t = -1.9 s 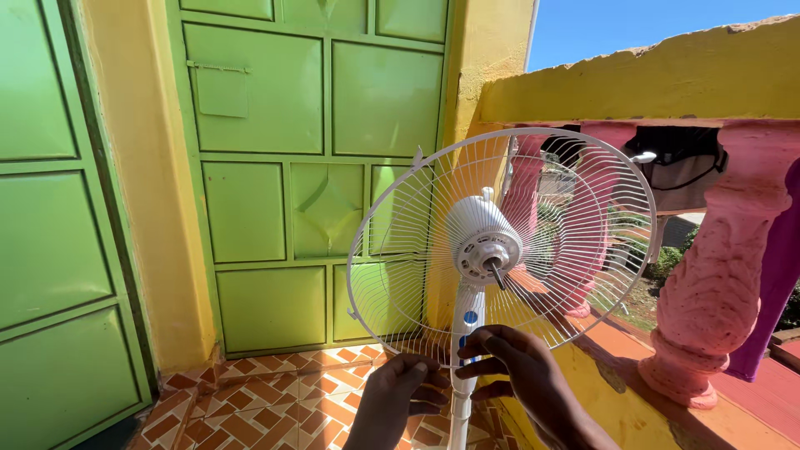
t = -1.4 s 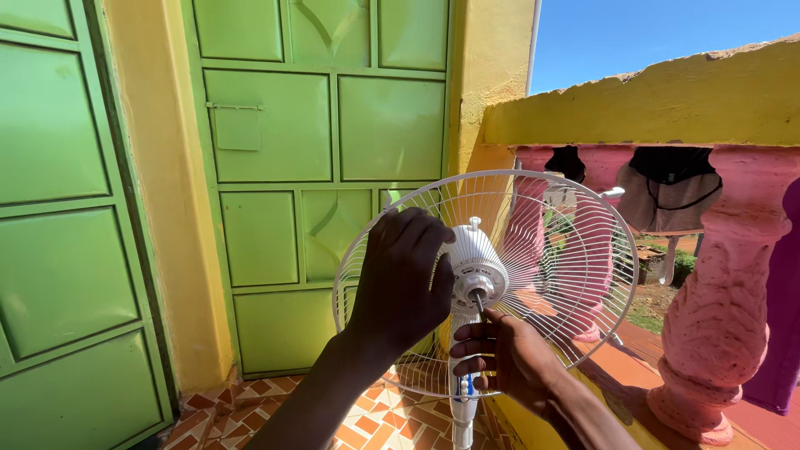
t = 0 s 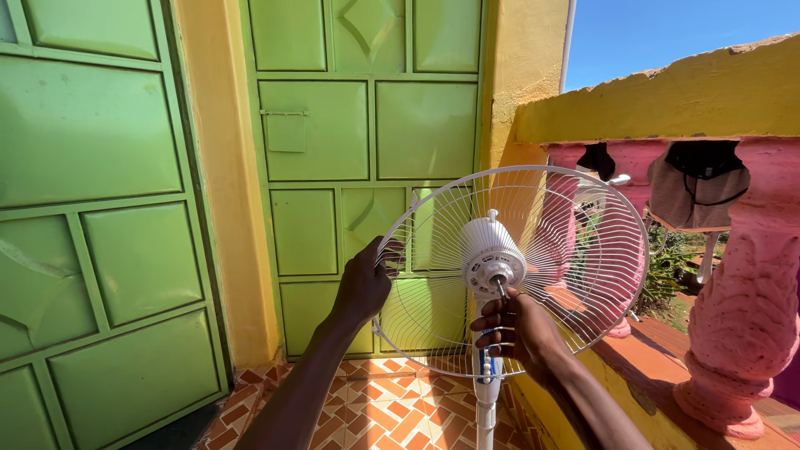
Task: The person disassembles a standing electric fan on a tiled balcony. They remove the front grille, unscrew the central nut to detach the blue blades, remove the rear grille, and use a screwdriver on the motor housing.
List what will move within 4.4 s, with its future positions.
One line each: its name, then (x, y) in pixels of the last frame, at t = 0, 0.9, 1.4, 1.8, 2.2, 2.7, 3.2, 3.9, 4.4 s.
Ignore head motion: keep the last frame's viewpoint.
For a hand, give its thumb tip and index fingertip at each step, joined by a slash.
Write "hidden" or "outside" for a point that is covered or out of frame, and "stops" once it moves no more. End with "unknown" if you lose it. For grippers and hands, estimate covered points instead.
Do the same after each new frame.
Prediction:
left hand: (380, 264)/(389, 246) (383, 271)/(396, 249) (381, 277)/(401, 249) (386, 275)/(406, 249) (392, 282)/(407, 257) (389, 283)/(406, 259) (388, 281)/(409, 260) (391, 285)/(413, 260) (385, 290)/(404, 271)
right hand: (512, 290)/(489, 313) (485, 280)/(511, 291) (485, 275)/(504, 290) (499, 267)/(490, 290) (494, 273)/(493, 289) (490, 271)/(493, 293) (492, 269)/(497, 296) (500, 288)/(510, 293) (528, 298)/(548, 271)

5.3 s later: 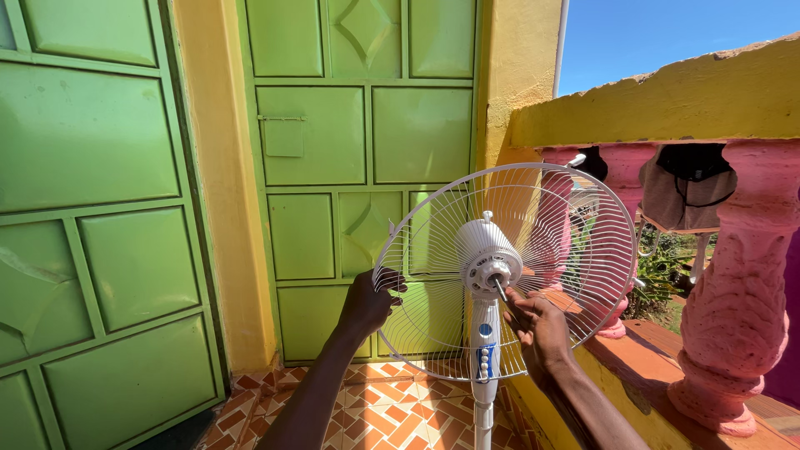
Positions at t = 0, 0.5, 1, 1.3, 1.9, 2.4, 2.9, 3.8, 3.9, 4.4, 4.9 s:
white wire rear fan grille: (500, 271) (504, 273) (505, 273) (504, 271) (503, 271) (518, 302) (514, 299) (506, 407) (493, 420) outside outside
white plastic grille lock nut: (495, 274) (498, 276) (498, 276) (503, 301) (507, 327) (498, 343) (492, 353) (506, 412) (501, 420) (462, 440) outside
left hand: (384, 292)/(399, 279) (388, 290)/(401, 280) (386, 297)/(396, 282) (385, 298)/(402, 285) (385, 293)/(395, 281) (385, 294)/(397, 290) (379, 299)/(393, 294) (367, 432)/(380, 414) outside/(377, 437) outside outside
right hand: (524, 305)/(523, 294) (511, 304)/(519, 293) (516, 300)/(512, 285) (516, 303)/(499, 299) (528, 303)/(493, 311) (519, 325)/(488, 331) (515, 330)/(483, 337) (522, 381)/(504, 373) (516, 390)/(497, 379) (474, 435)/(465, 426) outside

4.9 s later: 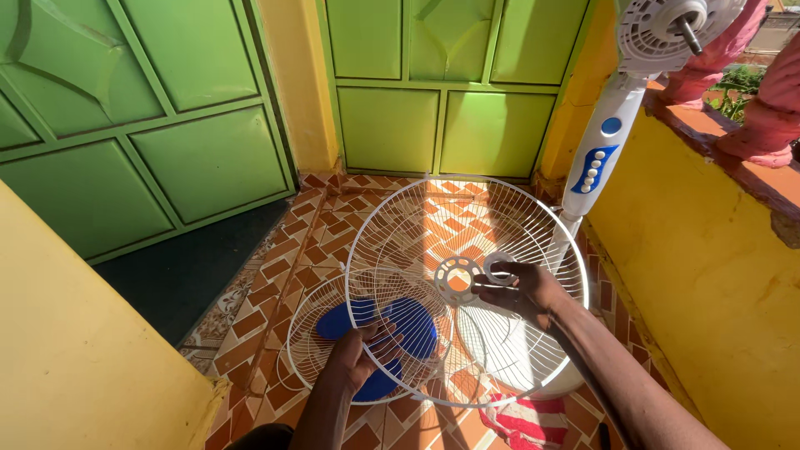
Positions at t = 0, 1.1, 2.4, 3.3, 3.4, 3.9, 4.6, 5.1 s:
white wire rear fan grille: (462, 285) (365, 325) (338, 332) stops
white plastic grille lock nut: (499, 267) (421, 318) (376, 355) (304, 322) stops
left hand: (375, 326)/(387, 322) (335, 374)/(336, 387) (344, 357)/(360, 360) (375, 319)/(394, 329) (382, 305)/(400, 313) (466, 217)/(477, 230) (614, 53)/(602, 59) (657, 63)/outside
right hand: (503, 267)/(492, 270) (418, 317)/(413, 323) (392, 346)/(386, 346) (419, 315)/(412, 320) (429, 304)/(421, 310) (535, 238)/(520, 246) (721, 60)/(656, 100) (699, 55)/(684, 93)

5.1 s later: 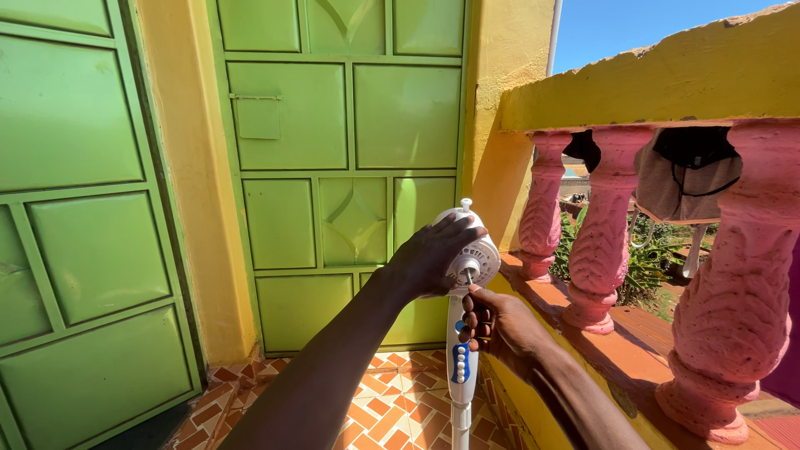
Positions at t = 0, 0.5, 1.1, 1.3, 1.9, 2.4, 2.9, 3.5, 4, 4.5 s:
left hand: (458, 283)/(484, 230) (478, 285)/(480, 226) (436, 397)/(436, 389) outside outside outside outside outside outside (437, 423)/(454, 442)
right hand: (474, 284)/(471, 311) (474, 286)/(482, 310) (509, 365)/(482, 382) (514, 439)/outside outside outside outside outside outside outside

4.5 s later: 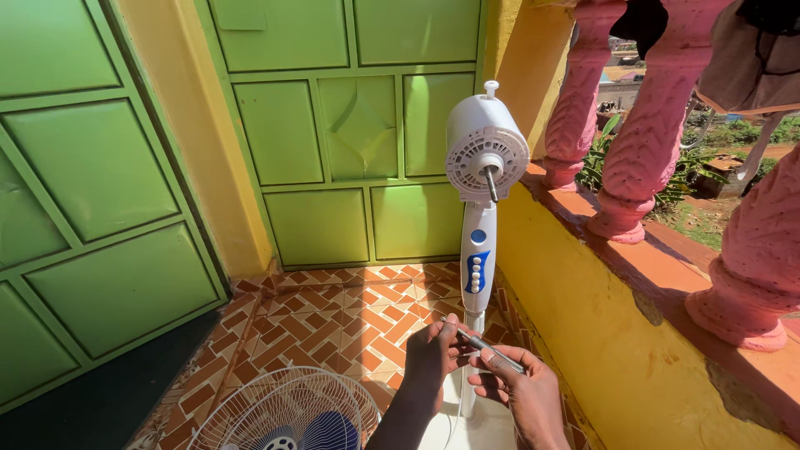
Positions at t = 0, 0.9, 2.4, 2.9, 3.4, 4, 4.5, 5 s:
black-handled screwdriver: (485, 349) (560, 307) (547, 168) (525, 184) (533, 180) (523, 182) (524, 177) (522, 152)
left hand: (449, 319)/(465, 334) (449, 154)/(443, 148) (515, 132)/(492, 117) (512, 137)/(490, 117) (515, 138)/(492, 115) (514, 141)/(493, 119) (508, 129)/(481, 107) (490, 126)/(471, 108)
right hand: (488, 354)/(489, 354) (547, 299)/(526, 306) (549, 225)/(530, 251) (535, 225)/(506, 243) (532, 203)/(499, 237) (508, 203)/(515, 238) (539, 193)/(538, 222) (515, 187)/(551, 150)

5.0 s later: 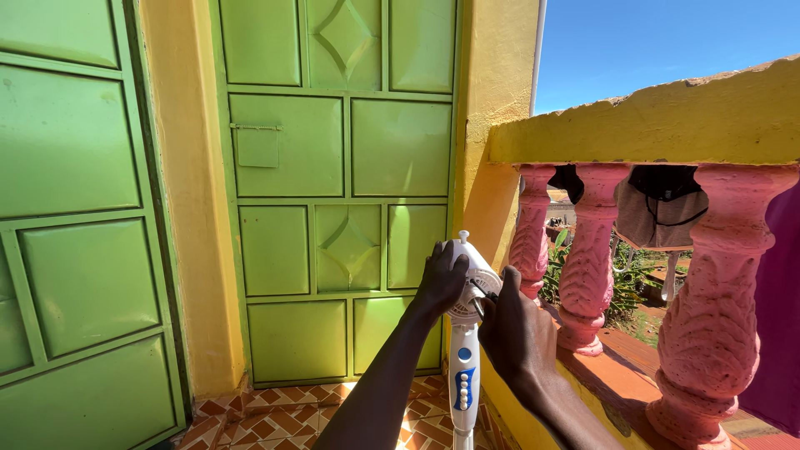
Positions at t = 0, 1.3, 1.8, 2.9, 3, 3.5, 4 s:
left hand: (464, 254)/(450, 239) (489, 281)/(478, 304) (476, 281)/(476, 302) (485, 290)/(482, 310) (483, 290)/(481, 309) (494, 290)/(482, 308) (481, 292)/(480, 309)
right hand: (484, 304)/(507, 279) (478, 310)/(482, 343) (502, 304)/(484, 331) (507, 304)/(483, 330) (504, 307)/(485, 325) (489, 307)/(493, 328) (492, 311)/(492, 329)

